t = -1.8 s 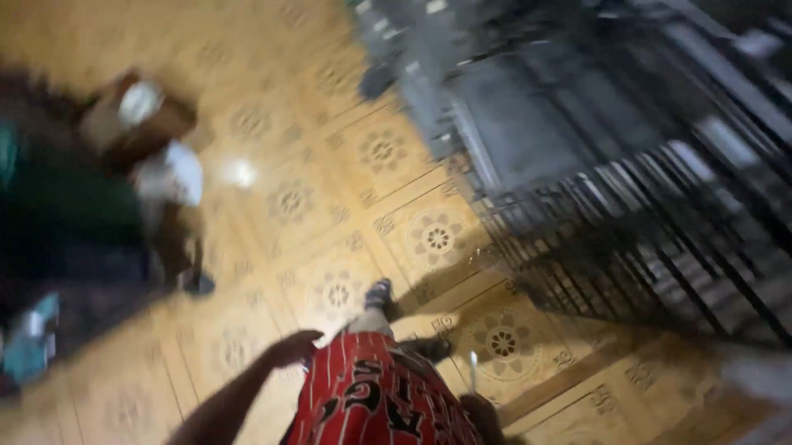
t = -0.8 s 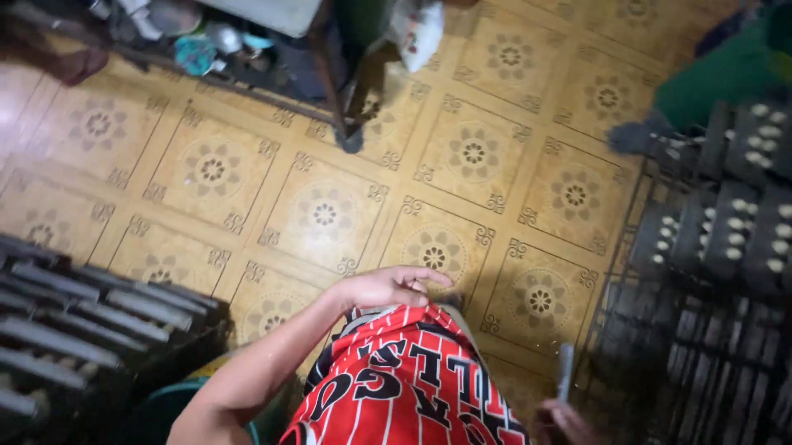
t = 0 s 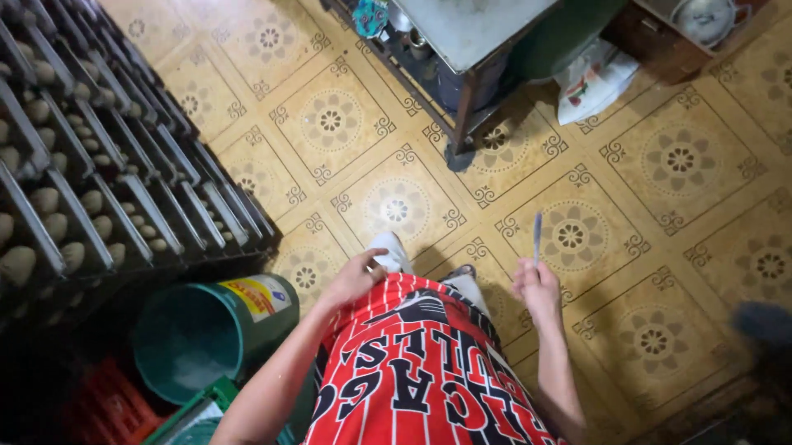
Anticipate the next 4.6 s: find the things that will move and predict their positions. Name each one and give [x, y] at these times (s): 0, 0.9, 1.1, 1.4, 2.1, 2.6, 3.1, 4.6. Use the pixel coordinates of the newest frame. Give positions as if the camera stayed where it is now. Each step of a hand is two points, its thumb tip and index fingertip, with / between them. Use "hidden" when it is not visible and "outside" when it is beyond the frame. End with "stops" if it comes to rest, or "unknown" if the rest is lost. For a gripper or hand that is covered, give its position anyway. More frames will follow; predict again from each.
metal fork: [537, 240] [382, 9] outside outside outside stops
right hand: [530, 264]/[522, 264] [380, 35]/[375, 43] outside outside outside outside outside outside

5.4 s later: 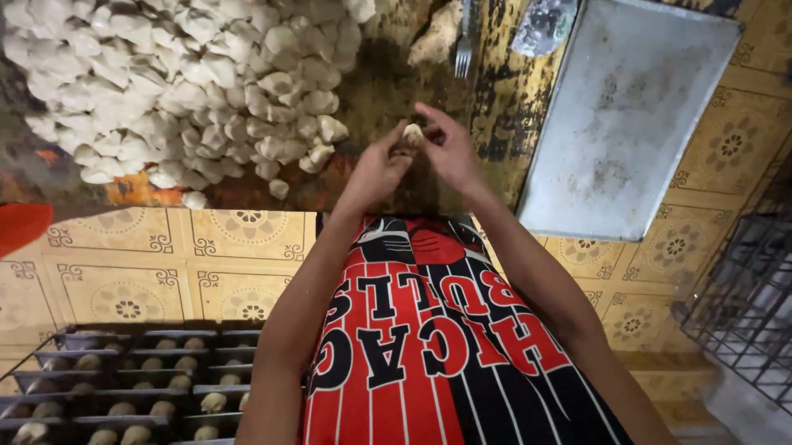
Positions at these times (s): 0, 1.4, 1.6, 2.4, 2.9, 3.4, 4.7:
small white dough piece: [413, 135] [430, 158] [565, 99] [611, 41] stops
small white dough piece: hidden hidden hidden [340, 127] [389, 176] [397, 116] [433, 145]
left hand: [408, 157]/[408, 128] [411, 135]/[418, 105] [431, 152]/[435, 135] [351, 133]/[341, 128] [395, 177]/[391, 170] [399, 119]/[396, 111] [436, 150]/[435, 140]
right hand: [419, 147]/[415, 117] [435, 156]/[441, 146] [566, 109]/[572, 97] [455, 104]/[454, 93] [410, 70]/[412, 66] [426, 155]/[409, 126] [438, 152]/[444, 151]

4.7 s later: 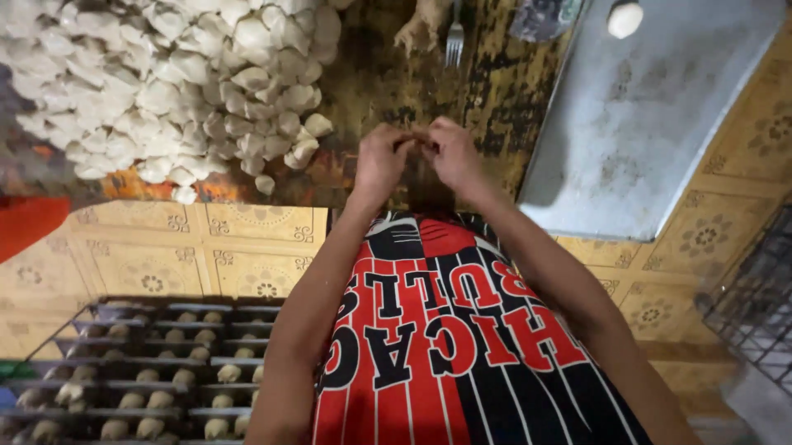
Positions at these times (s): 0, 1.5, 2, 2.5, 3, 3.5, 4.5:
small white dough piece: [417, 138] [610, 52] stops
small white dough piece: [318, 125] [404, 171] [357, 153] [390, 144] [376, 124] [403, 136] [429, 150]
left hand: [415, 146]/[415, 135] [412, 177]/[412, 167] [359, 156]/[360, 148] [389, 150]/[390, 140] [382, 124]/[382, 119] [408, 147]/[406, 127] [432, 179]/[436, 150]
right hand: [416, 149]/[421, 149] [499, 82]/[493, 79] [420, 44]/[427, 44] [420, 44]/[427, 48] [400, 167]/[378, 137] [414, 144]/[413, 127] [434, 159]/[433, 147]

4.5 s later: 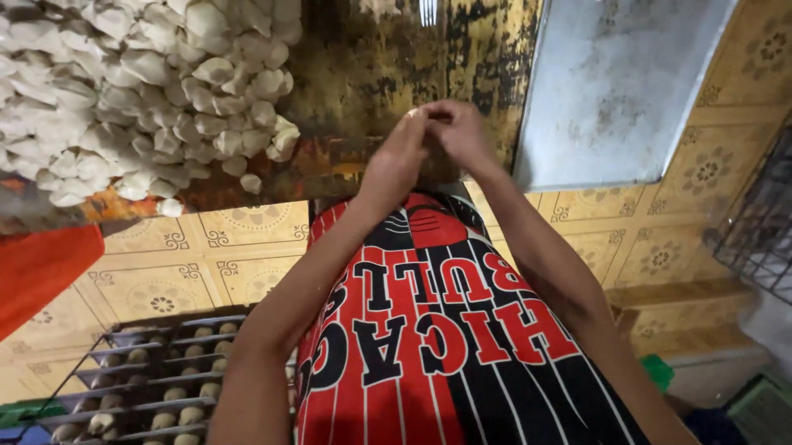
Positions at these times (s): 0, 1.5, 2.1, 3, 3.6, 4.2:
small white dough piece: [416, 115] hidden outside stops
small white dough piece: hidden [295, 116] [356, 150] [369, 100] [389, 103] [407, 108]
left hand: [424, 148]/[423, 115] [291, 126]/[285, 121] [357, 153]/[353, 139] [367, 115]/[361, 93] [389, 107]/[384, 93] [407, 121]/[407, 100]
right hand: [423, 126]/[420, 112] [422, 52]/[415, 41] [382, 2]/[386, 1] [371, 109]/[370, 73] [403, 115]/[382, 95] [412, 112]/[415, 112]

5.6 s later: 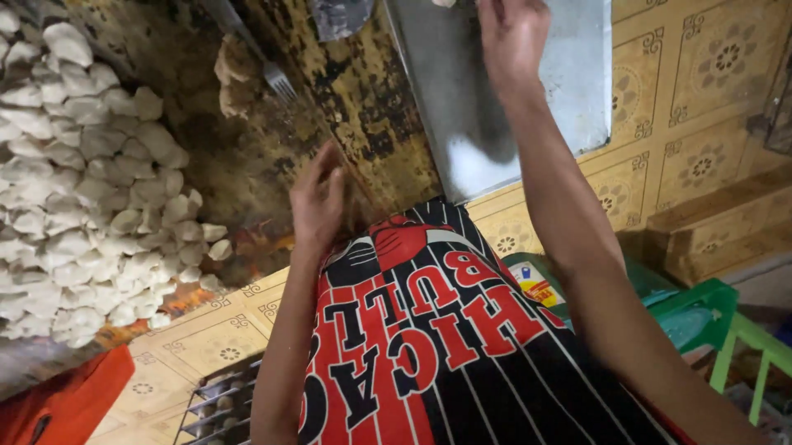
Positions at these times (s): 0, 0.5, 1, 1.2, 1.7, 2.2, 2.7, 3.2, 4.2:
small white dough piece: hidden hidden hidden [175, 282] [212, 240] [209, 233] [232, 219] [255, 209] [271, 223]
pinch of tan filling: hidden hidden hidden hidden [250, 134] [263, 203] hidden hidden hidden
left hand: [338, 171]/[328, 142] [201, 228]/[196, 213] [115, 261]/[110, 262] [241, 245]/[229, 221] [266, 206]/[262, 194] [260, 206]/[251, 181] [282, 191]/[272, 175] [299, 187]/[294, 174] [307, 196]/[298, 182]
right hand: [477, 4]/[481, 11] [403, 103]/[399, 86] [247, 125]/[240, 119] [223, 80]/[213, 71] [253, 139]/[259, 139] [260, 198]/[257, 160] [288, 187]/[274, 180] [305, 185]/[287, 183] [310, 203]/[300, 186]

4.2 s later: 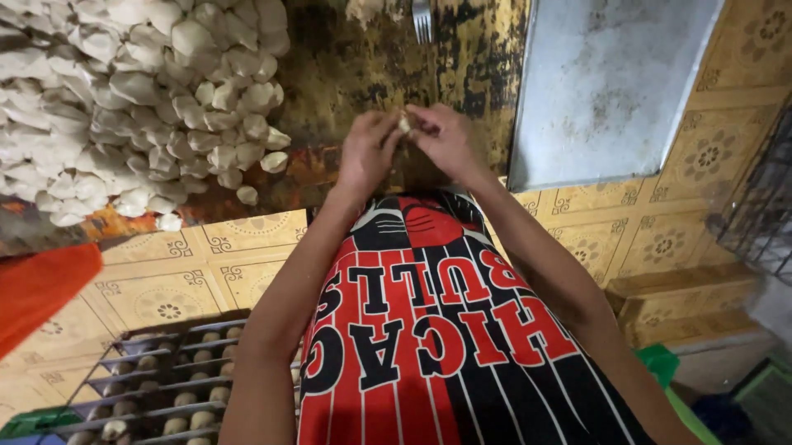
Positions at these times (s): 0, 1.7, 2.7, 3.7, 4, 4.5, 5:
small white dough piece: [405, 122] hidden outside outside hidden hidden hidden
small white dough piece: hidden hidden [319, 90] [322, 92] [337, 125] [365, 117] [391, 128]
left hand: [398, 129]/[397, 110] [413, 117]/[411, 71] [321, 92]/[323, 89] [327, 100]/[326, 88] [344, 130]/[340, 107] [369, 121]/[368, 106] [388, 131]/[391, 123]

